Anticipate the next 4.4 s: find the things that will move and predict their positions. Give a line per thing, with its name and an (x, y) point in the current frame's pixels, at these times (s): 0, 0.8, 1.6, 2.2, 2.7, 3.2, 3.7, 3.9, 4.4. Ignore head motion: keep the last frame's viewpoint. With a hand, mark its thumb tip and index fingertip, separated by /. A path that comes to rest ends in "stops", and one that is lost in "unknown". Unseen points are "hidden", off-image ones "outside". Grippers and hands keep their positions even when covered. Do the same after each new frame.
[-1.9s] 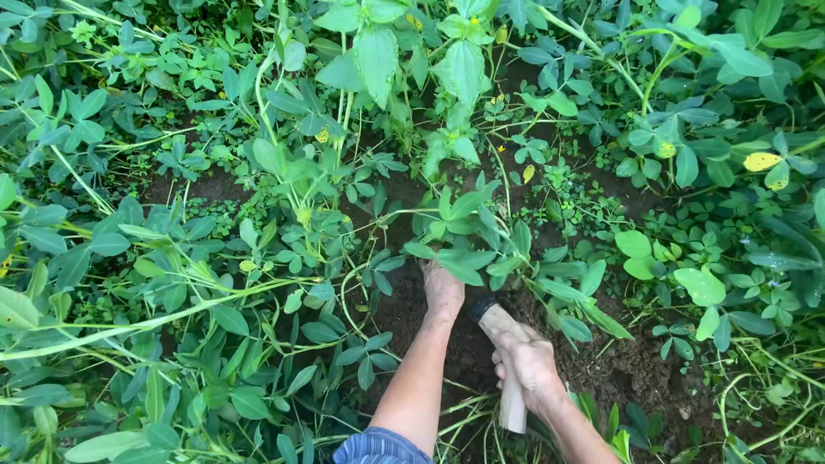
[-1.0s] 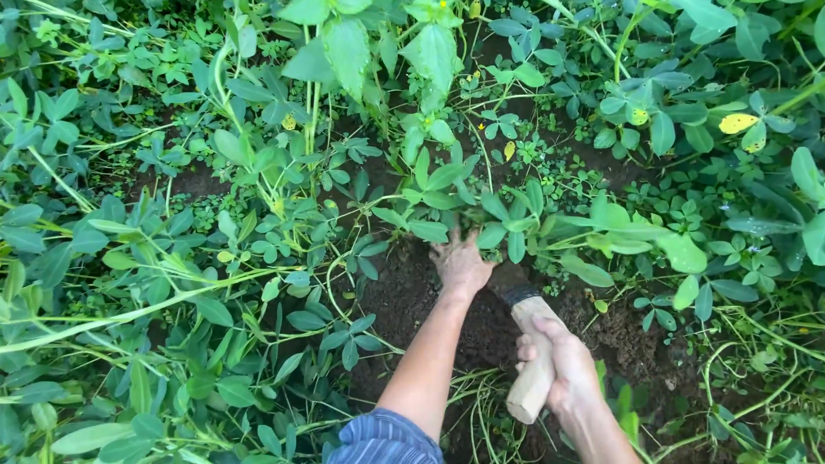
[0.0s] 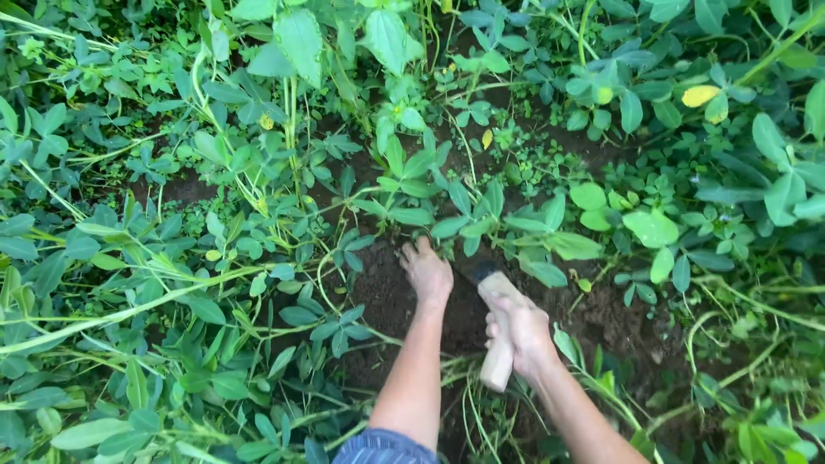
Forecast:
wooden-handled weeding knife: (491, 281) (649, 345) (660, 365) (658, 339) (730, 378) (646, 342) (541, 304) (558, 333) (720, 386)
bunch of pulled weeds: (425, 251) (555, 274) (579, 225) (614, 228) (497, 237) (530, 243) (469, 227) (439, 238) (626, 278)
left hand: (437, 245)/(421, 234) (560, 285)/(555, 271) (571, 265)/(586, 230) (600, 259)/(602, 250) (478, 229)/(486, 229) (528, 263)/(527, 254) (474, 245)/(474, 234) (439, 260)/(435, 258) (633, 301)/(638, 291)
right hand: (492, 298)/(489, 298) (651, 404)/(674, 360) (667, 400)/(652, 395) (658, 371)/(660, 373) (750, 431)/(742, 411) (649, 380)/(655, 364) (545, 356)/(564, 309) (561, 385)/(563, 343) (718, 437)/(717, 404)

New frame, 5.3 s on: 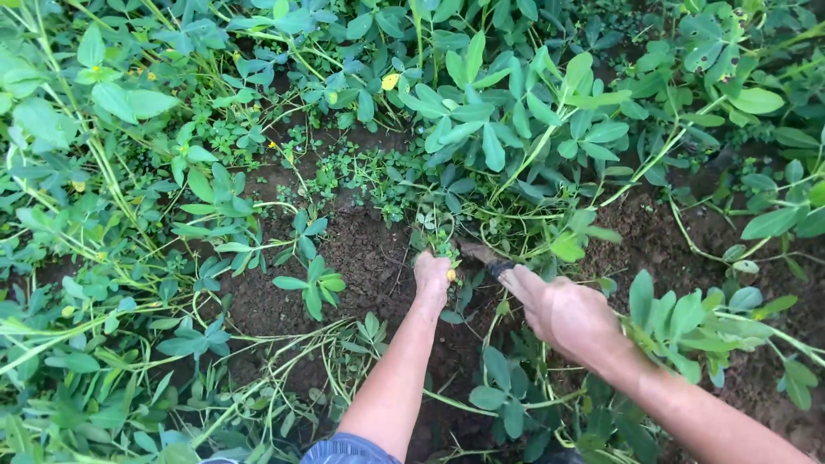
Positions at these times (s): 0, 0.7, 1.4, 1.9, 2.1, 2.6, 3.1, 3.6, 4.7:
wooden-handled weeding knife: (504, 272) (500, 256) (455, 222) (449, 209) (449, 210) (462, 205) (477, 201) (599, 248) (536, 212)
bunch of pulled weeds: (438, 238) (444, 206) (360, 211) (367, 225) (368, 225) (367, 223) (405, 201) (459, 206) (438, 214)
left hand: (448, 260)/(449, 246) (446, 224)/(447, 214) (355, 240)/(341, 220) (350, 234)/(349, 241) (351, 235)/(351, 240) (350, 247)/(348, 241) (393, 233)/(393, 235) (466, 236)/(471, 227) (440, 237)/(444, 215)
right hand: (526, 309)/(522, 270) (509, 261)/(517, 267) (468, 249)/(476, 215) (447, 215)/(466, 212) (452, 231)/(469, 212) (474, 225)/(485, 211) (490, 222)/(485, 201) (624, 297)/(619, 255) (553, 250)/(556, 237)

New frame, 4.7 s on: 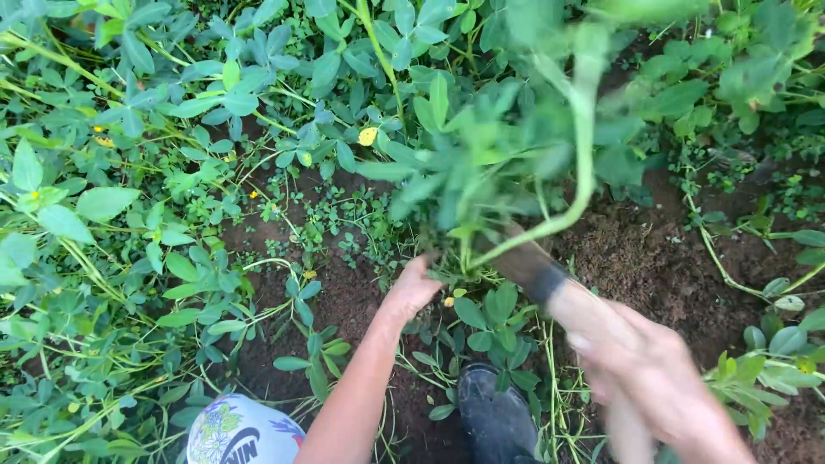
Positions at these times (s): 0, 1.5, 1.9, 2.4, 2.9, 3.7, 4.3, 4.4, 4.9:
wooden-handled weeding knife: (552, 289) (529, 351) (584, 317) (543, 251) (550, 259) (545, 345) (599, 266) (588, 264) (598, 282)
bunch of pulled weeds: (442, 260) (450, 233) (458, 238) (458, 252) (427, 256) (466, 242) (480, 239) (474, 239) (473, 241)
left hand: (446, 288)/(449, 258) (480, 252)/(490, 241) (467, 247)/(459, 251) (453, 274)/(454, 271) (423, 263)/(425, 243) (472, 274)/(468, 274) (500, 272)/(494, 269) stops
right hand: (575, 345)/(577, 315) (573, 406)/(525, 346) (619, 369)/(612, 323) (558, 271)/(561, 250) (566, 294)/(570, 261) (581, 397)/(548, 348) (610, 317)/(619, 277) (600, 309)/(612, 274) (615, 338)/(622, 296)

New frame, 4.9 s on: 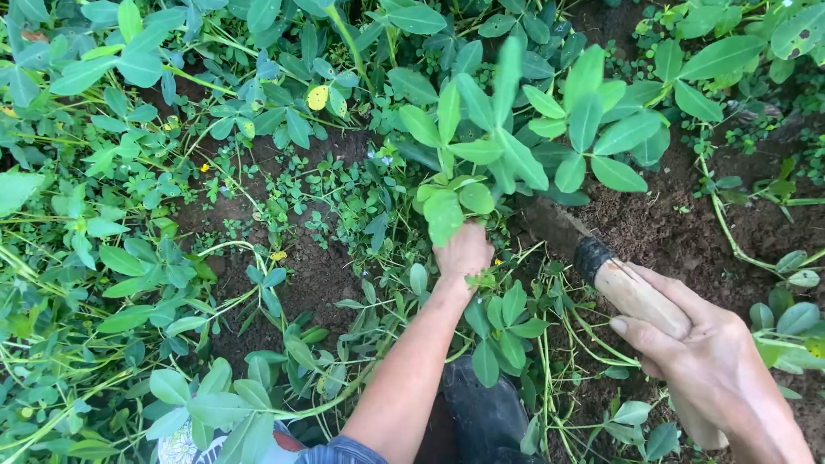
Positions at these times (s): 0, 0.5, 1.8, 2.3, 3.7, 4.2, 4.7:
wooden-handled weeding knife: (598, 263) (541, 261) (580, 342) (571, 277) (584, 292) (577, 278) (588, 292)
bunch of pulled weeds: (458, 213) (457, 212) (464, 225) (407, 230) (456, 239) (442, 243) (408, 248)
left hand: (482, 246)/(475, 242) (483, 243)/(475, 240) (467, 260)/(467, 254) (431, 259)/(439, 246) (484, 251)/(478, 253) (464, 259)/(466, 253) (423, 270)/(429, 266)
right hand: (615, 328)/(624, 278) (556, 306)/(562, 260) (637, 387)/(608, 343) (597, 336)/(607, 279) (600, 347)/(609, 302) (596, 330)/(602, 288) (603, 350)/(614, 302)

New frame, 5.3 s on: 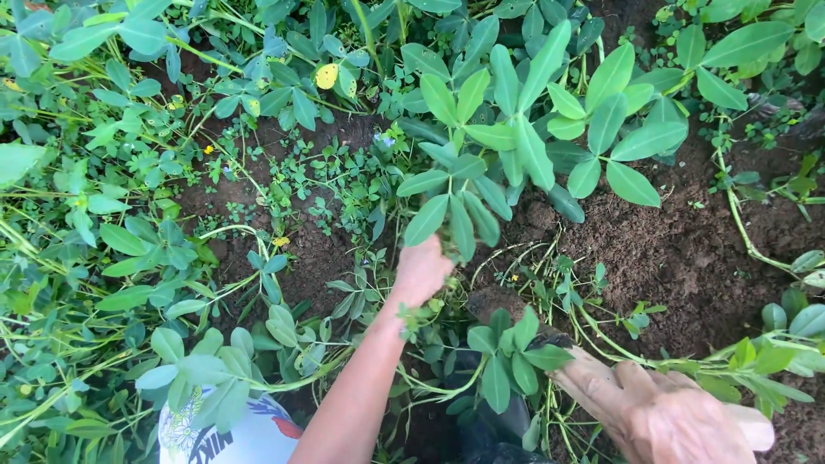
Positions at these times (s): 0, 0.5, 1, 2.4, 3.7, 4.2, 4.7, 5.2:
wooden-handled weeding knife: (557, 353) (564, 359) (592, 353) (560, 244) (463, 302) (554, 277) (503, 264) (481, 237)
bunch of pulled weeds: (428, 245) (475, 250) (454, 255) (407, 219) (341, 258) (437, 197) (432, 220) (399, 203)
left hand: (447, 259)/(448, 241) (469, 256)/(470, 244) (469, 246)/(468, 238) (428, 234)/(421, 234) (349, 270)/(338, 249) (439, 234)/(437, 229) (431, 245)/(428, 241) (424, 224)/(415, 193)
right hand: (623, 413)/(563, 358) (626, 428)/(575, 376) (633, 421)/(621, 361) (593, 291)/(598, 251) (492, 349)/(482, 297) (588, 312)/(584, 308) (531, 323)/(530, 278) (501, 260)/(500, 248)

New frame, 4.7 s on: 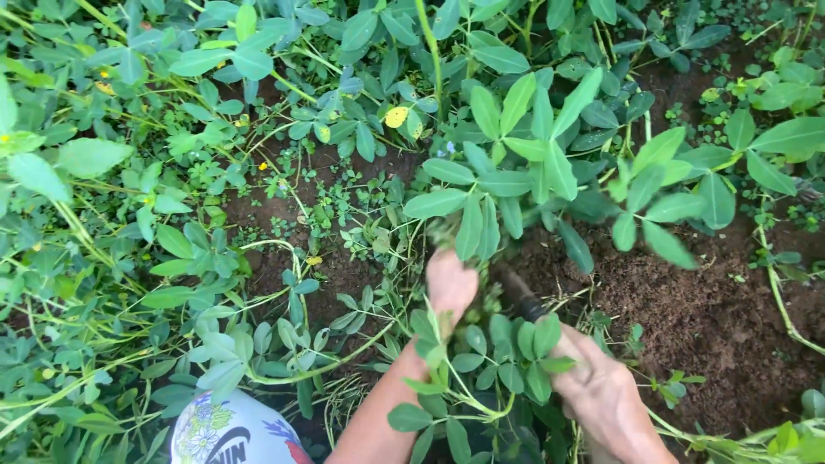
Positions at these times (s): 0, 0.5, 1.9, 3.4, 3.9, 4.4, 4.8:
wooden-handled weeding knife: (534, 311) (515, 280) (576, 190) (578, 202) (672, 195) (648, 242) (636, 299)
bunch of pulled weeds: (462, 258) (435, 237) (459, 230) (444, 216) (484, 255) (537, 185) (514, 194)
left hand: (458, 282)/(454, 278) (457, 260)/(452, 230) (446, 279)/(443, 277) (434, 244)/(429, 232) (448, 275)/(457, 263) (519, 224)/(527, 197) (514, 215)/(513, 208)
right hand: (559, 375)/(560, 329) (534, 306)/(532, 294) (587, 236)/(598, 195) (583, 245)/(598, 196) (676, 237)/(692, 208) (655, 292)/(674, 257) (645, 357)/(667, 311)

